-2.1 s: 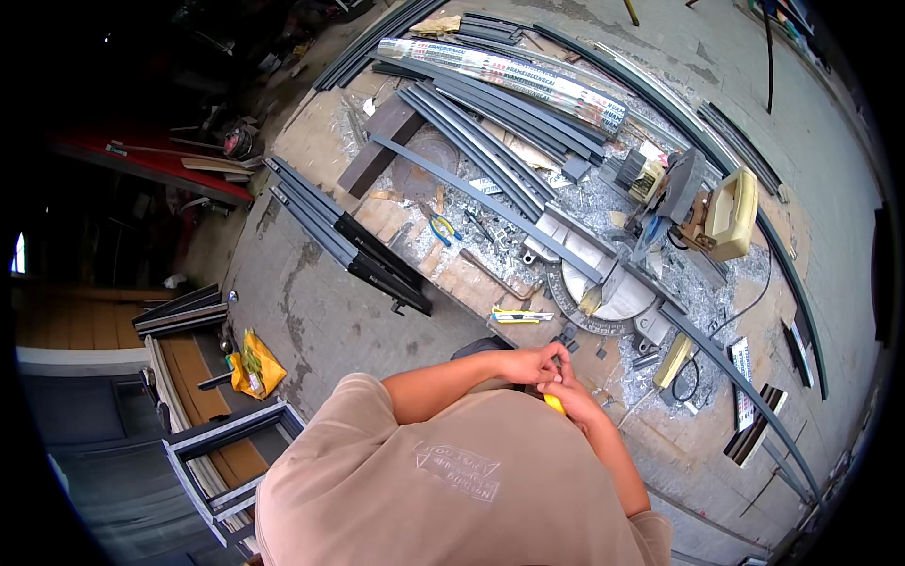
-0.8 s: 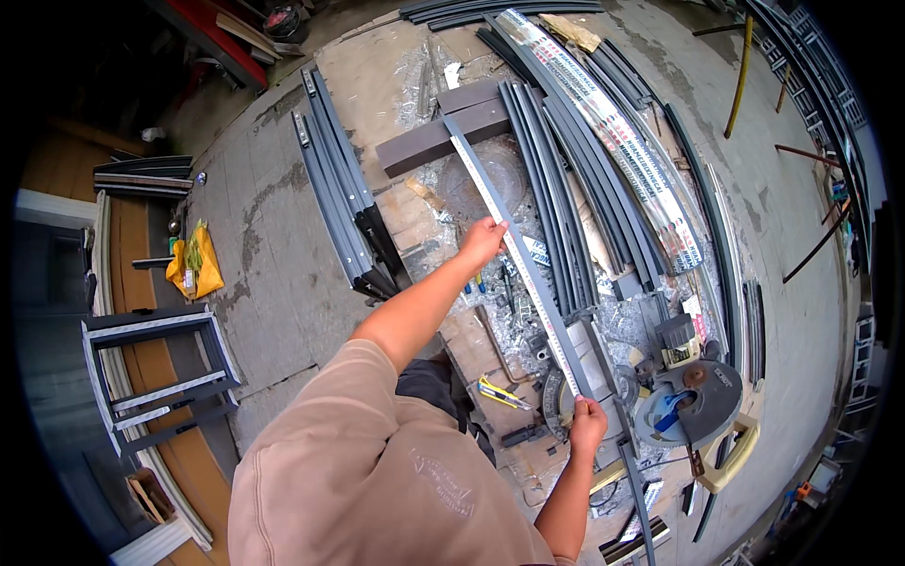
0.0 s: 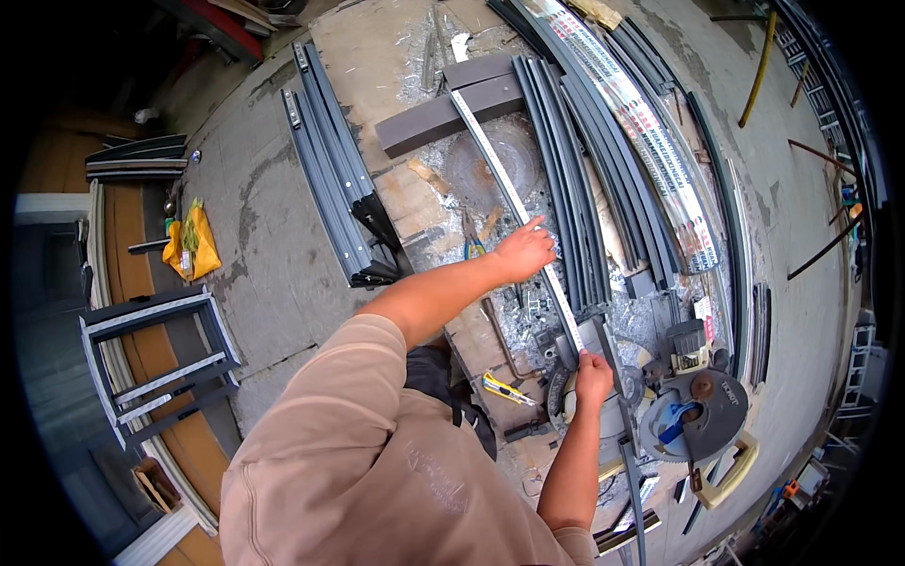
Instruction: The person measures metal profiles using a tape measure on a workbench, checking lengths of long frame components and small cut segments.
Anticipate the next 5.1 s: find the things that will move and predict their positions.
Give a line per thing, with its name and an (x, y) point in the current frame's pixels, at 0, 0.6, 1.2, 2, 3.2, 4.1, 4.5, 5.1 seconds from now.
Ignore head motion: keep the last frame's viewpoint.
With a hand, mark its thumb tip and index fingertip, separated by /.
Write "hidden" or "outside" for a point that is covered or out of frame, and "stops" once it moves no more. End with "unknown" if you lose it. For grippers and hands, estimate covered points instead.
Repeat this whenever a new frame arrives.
yellow tape measure: (585, 361) (598, 407) (594, 408) (595, 404) stops
long grey metal profile: (527, 226) (517, 250) (523, 262) (533, 267) (544, 281) stops
yellow utility knife: (508, 391) (508, 391) (508, 391) (508, 391) (519, 398) (555, 410) stops
left hand: (540, 259)/(545, 260) (523, 253)/(537, 247) (521, 247)/(536, 240) (520, 245)/(535, 236) (509, 401)/(520, 388) (580, 391)/(577, 394) stops
right hand: (588, 351)/(589, 358) (589, 394)/(595, 400) stops

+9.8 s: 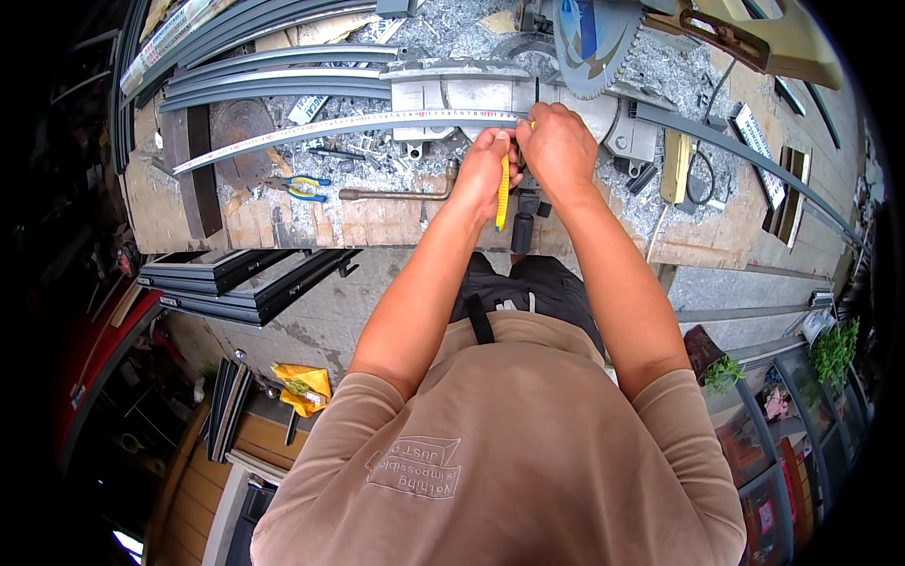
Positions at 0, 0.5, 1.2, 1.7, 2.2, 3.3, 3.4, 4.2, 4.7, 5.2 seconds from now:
yellow utility knife: (503, 187) (503, 187) (504, 187) (486, 198) (449, 212) (458, 207) stops
left hand: (504, 133)/(517, 137) (504, 135)/(517, 136) (504, 135)/(517, 136) (494, 195)/(493, 191) (494, 203)/(494, 187) (404, 181)/(402, 172) (396, 177)/(395, 167) (385, 208)/(387, 200) (380, 223)/(382, 214) (373, 186)/(374, 176)

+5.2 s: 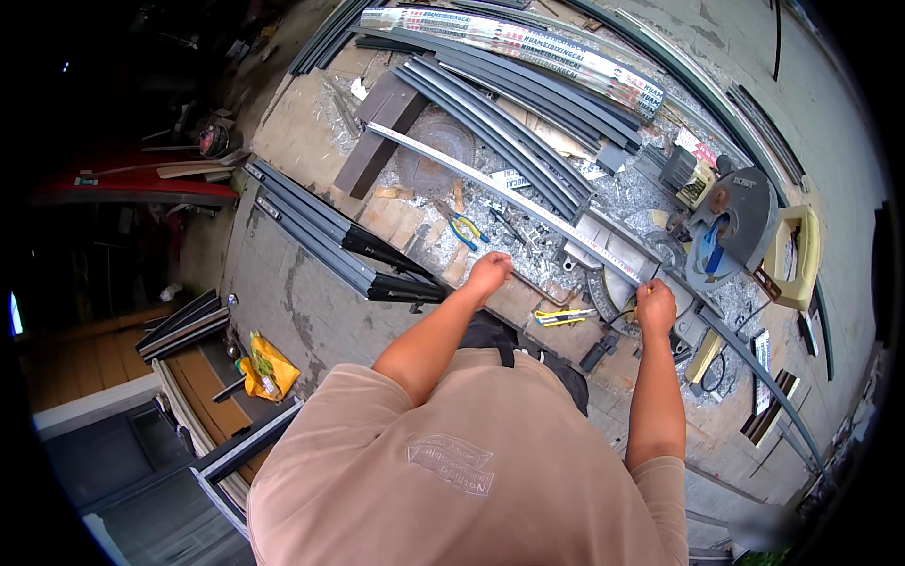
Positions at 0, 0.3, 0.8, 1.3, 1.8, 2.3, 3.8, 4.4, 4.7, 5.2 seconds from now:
yellow tape measure: (646, 293) (648, 297) (647, 316) (649, 350) (650, 379) (678, 387) (687, 402) (688, 396) (694, 393) (708, 400)
long grey metal profile: (506, 198) (506, 198) (516, 202) (507, 222) (497, 238) (505, 245) (506, 240) (505, 234) (507, 227) (493, 196)
left hand: (509, 265)/(510, 258) (504, 216)/(506, 217) (500, 191)/(513, 192) (500, 210)/(509, 216) (488, 223)/(498, 230) (450, 210)/(476, 210) (436, 209)/(466, 200) (436, 202)/(464, 193) (443, 196)/(471, 186) (497, 205)/(511, 203)
right hand: (642, 286)/(649, 289) (645, 288)/(651, 291) (646, 292)/(653, 295) (640, 328)/(642, 335) (641, 357)/(644, 365) (674, 365)/(677, 366) (689, 382)/(695, 379) (689, 379)/(695, 377) (695, 376)/(701, 374) (707, 369)/(705, 368)

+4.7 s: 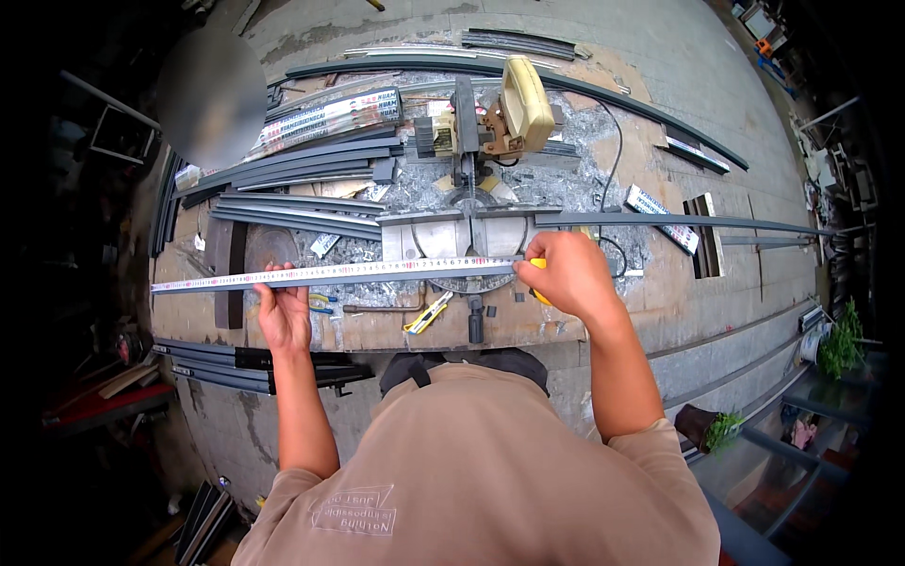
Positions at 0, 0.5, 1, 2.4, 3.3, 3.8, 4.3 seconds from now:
yellow tape measure: (540, 283) (572, 279) (523, 282) (566, 349) (551, 318) (542, 351) (474, 428)
long grey metal profile: (328, 279) (302, 269) (290, 245) (332, 284) (124, 398) (339, 418) (401, 463)
left hand: (254, 285)/(268, 266) (288, 267)/(301, 260) (339, 251)/(345, 250) (291, 250)/(311, 237) (54, 387)/(90, 281) (369, 376)/(380, 357) (434, 417)/(436, 416)
right hand: (522, 269)/(535, 264) (541, 256)/(543, 257) (488, 261)/(488, 269) (538, 351)/(533, 342) (517, 282)/(515, 292) (507, 303)/(473, 275) (414, 403)/(426, 347)

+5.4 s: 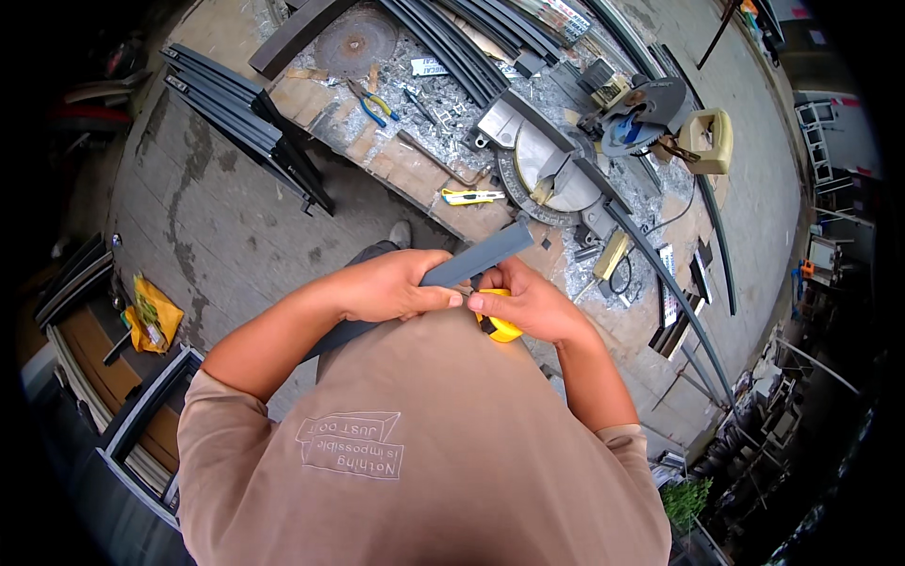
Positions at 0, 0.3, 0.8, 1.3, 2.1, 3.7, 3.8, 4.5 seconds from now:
yellow tape measure: (498, 316) (491, 313) (572, 302) (578, 273) (575, 262) (585, 281) (585, 282) (595, 310)
long grey metal profile: (379, 304) (386, 316) (370, 324) (356, 325) (353, 330) (351, 334) stops
left hand: (461, 301)/(453, 295) (466, 306)/(455, 299) (445, 319)/(423, 315) (434, 327)/(419, 322) (430, 307)/(405, 323) (435, 315)/(417, 322) (435, 316)/(417, 322) (428, 332)/(408, 310)
right hand: (465, 303)/(471, 279) (460, 303)/(462, 277) (547, 296)/(549, 292) (555, 264)/(558, 258) (556, 260)/(560, 253) (559, 275)/(567, 270) (558, 276)/(567, 271) (544, 301)/(563, 304)

